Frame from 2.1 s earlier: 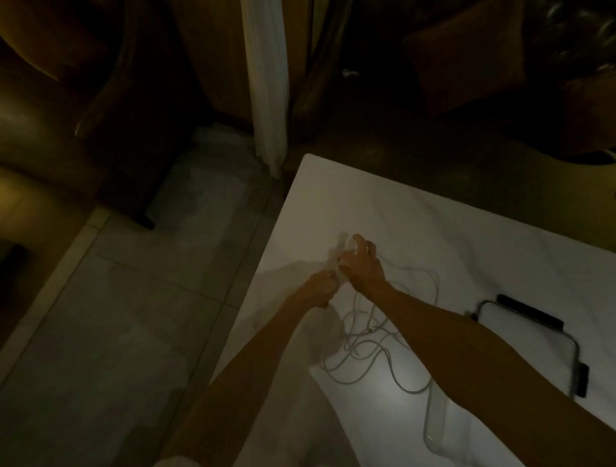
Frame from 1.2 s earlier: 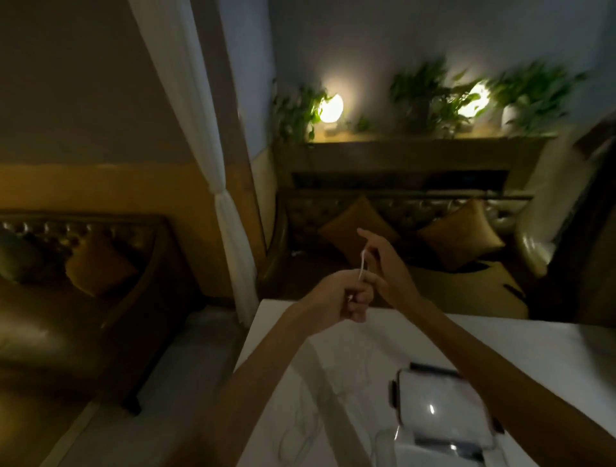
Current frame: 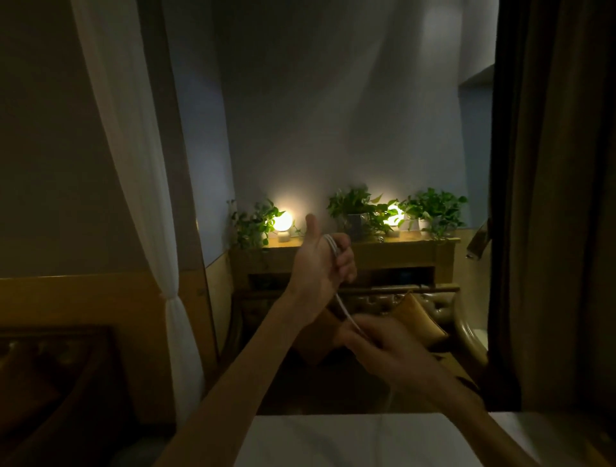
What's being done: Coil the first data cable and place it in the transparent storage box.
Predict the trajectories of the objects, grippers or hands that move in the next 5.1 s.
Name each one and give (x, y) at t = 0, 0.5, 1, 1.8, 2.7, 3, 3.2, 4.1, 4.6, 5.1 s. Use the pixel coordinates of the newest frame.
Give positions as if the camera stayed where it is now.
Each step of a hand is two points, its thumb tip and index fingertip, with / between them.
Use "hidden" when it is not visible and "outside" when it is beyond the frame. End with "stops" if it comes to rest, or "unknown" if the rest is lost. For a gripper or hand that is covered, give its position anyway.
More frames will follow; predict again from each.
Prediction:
white data cable: (342, 303) (340, 268) (344, 303) (338, 275) (309, 270) (344, 319) (326, 298) (295, 277) (328, 338) (330, 339)
left hand: (312, 212)/(350, 250) (313, 232)/(348, 277) (326, 263)/(353, 318) (299, 226)/(345, 264) (284, 234)/(323, 256) (320, 267)/(358, 321) (294, 250)/(333, 281) (267, 244)/(301, 261) (339, 303)/(348, 336) (348, 332)/(352, 343)
right hand: (340, 332)/(339, 349) (340, 291)/(340, 302) (350, 266)/(345, 266) (340, 281)/(337, 293) (340, 341)/(336, 351) (353, 274)/(344, 279) (335, 314)/(330, 336) (316, 353)/(304, 356) (337, 305)/(328, 314) (337, 322)/(329, 327)

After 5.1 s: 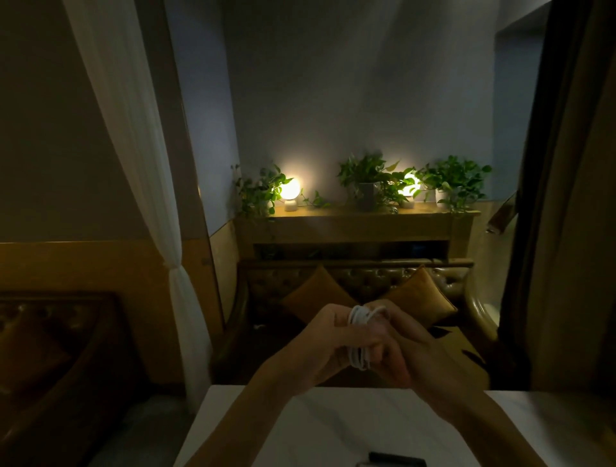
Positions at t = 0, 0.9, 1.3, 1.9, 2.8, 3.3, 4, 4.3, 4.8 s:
white data cable: (359, 337) (361, 300) (346, 310) (352, 319) (350, 340) (337, 341) (315, 322) (326, 309) (321, 349)
left hand: (383, 331)/(388, 343) (367, 302)/(367, 303) unknown
right hand: (368, 316)/(359, 322) (378, 303)/(359, 293) (363, 293)/(340, 281) (361, 291)/(342, 294) (353, 317)/(336, 326) (353, 317)/(330, 334) (348, 321)/(337, 305) (335, 339)/(331, 309) (330, 325)/(315, 325)

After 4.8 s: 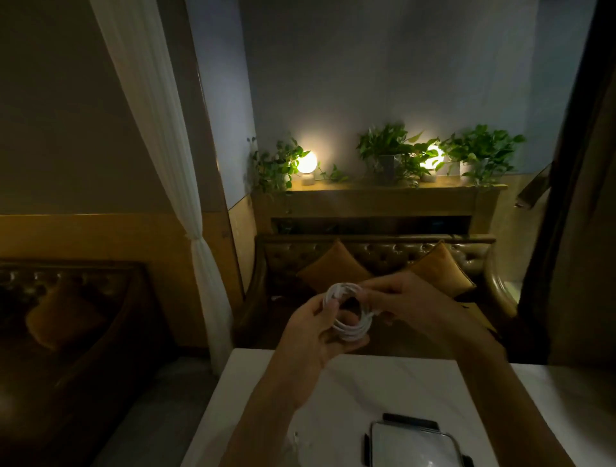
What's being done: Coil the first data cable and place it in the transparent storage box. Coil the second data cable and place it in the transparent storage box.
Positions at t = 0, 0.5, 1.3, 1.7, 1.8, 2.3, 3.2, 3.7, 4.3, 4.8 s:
white data cable: (347, 311) (359, 307) outside outside outside outside hidden hidden hidden hidden
white data cable: hidden hidden outside outside outside outside outside (280, 347) (420, 302) (446, 319)
left hand: (335, 298)/(350, 293) (353, 307)/(365, 296) outside outside outside outside (281, 426)/(281, 432) (287, 282)/(299, 275) (402, 253)/(445, 319) (430, 276)/(458, 319)
right hand: (357, 289)/(342, 288) (377, 308)/(369, 297) outside outside outside outside (281, 421)/(280, 419) (283, 312)/(274, 326) (425, 237)/(414, 237) (479, 284)/(471, 277)

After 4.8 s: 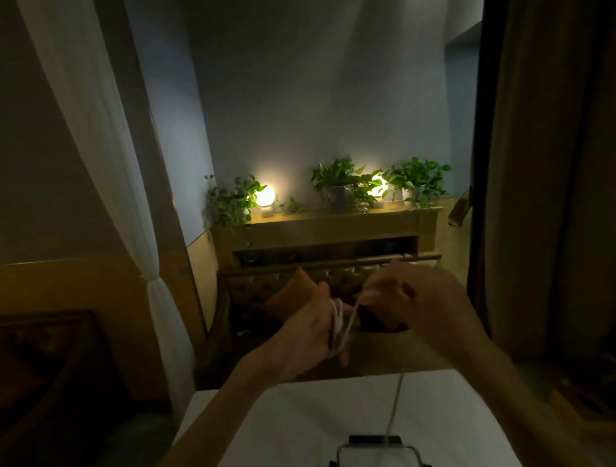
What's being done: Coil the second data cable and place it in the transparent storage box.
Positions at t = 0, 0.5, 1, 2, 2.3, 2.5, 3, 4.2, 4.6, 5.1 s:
white data cable: (342, 323) (283, 288) (286, 302) (298, 347) (295, 352) (318, 331) (297, 320) (229, 367) (226, 366) (236, 363)
left hand: (336, 290)/(364, 323) (254, 246)/(296, 265) (249, 246)/(297, 274) (318, 311)/(316, 340) (314, 316)/(318, 343) (344, 326)/(344, 349) (320, 304)/(314, 338) (215, 340)/(224, 355) (212, 348)/(220, 356) (219, 352)/(233, 346)
right hand: (367, 292)/(360, 287) (302, 371)/(301, 388) (294, 329)/(285, 349) (321, 316)/(305, 329) (315, 332)/(295, 335) (322, 327)/(320, 349) (319, 328)/(308, 311) (220, 359)/(209, 354) (212, 365)/(214, 346) (242, 346)/(244, 339)

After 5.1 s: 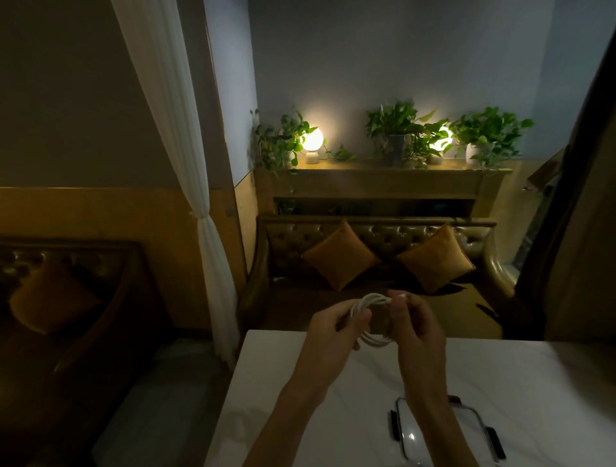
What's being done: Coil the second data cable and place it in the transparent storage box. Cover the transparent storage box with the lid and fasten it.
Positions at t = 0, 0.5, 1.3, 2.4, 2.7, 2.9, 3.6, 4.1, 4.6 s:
white data cable: (373, 320) (394, 331) (418, 392) outside outside outside (446, 462) stops
clear lid with black latches: (445, 433) (445, 433) (445, 433) (445, 433) (445, 433) (445, 433) (444, 430) (426, 420) (423, 399)
transparent storage box: hidden outside outside outside (484, 465) (487, 458) (472, 375) stops
left hand: (371, 308)/(380, 302) (357, 329)/(368, 321) (409, 380)/(413, 375) outside outside outside (406, 430)/(394, 429) (378, 420)/(380, 417) (372, 399)/(364, 391)
right hand: (395, 303)/(387, 295) (410, 314)/(398, 311) (425, 373)/(420, 364) outside outside outside (485, 438)/(491, 442) (464, 419)/(467, 419) (464, 388)/(460, 384)

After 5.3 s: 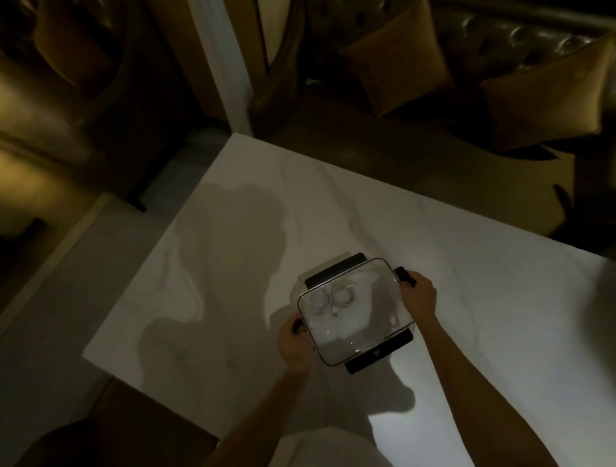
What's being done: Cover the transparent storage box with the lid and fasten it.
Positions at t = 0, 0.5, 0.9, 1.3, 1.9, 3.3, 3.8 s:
clear lid with black latches: (356, 311) (343, 347) (335, 356) (337, 352) (344, 337) (346, 302) (367, 228)
transparent storage box: (351, 313) (354, 352) (335, 361) (334, 352) (349, 331) (343, 288) (367, 210)
left hand: (304, 330)/(312, 319) (302, 298)/(312, 301) (296, 303)/(303, 301) (289, 311)/(293, 315) (300, 312)/(297, 315) (319, 325)/(324, 302) (342, 248)/(349, 228)
right hand: (407, 284)/(400, 277) (396, 393)/(398, 384) (387, 403)/(395, 395) (393, 389)/(399, 380) (393, 364)/(402, 352) (356, 341)/(369, 323) (371, 255)/(388, 240)

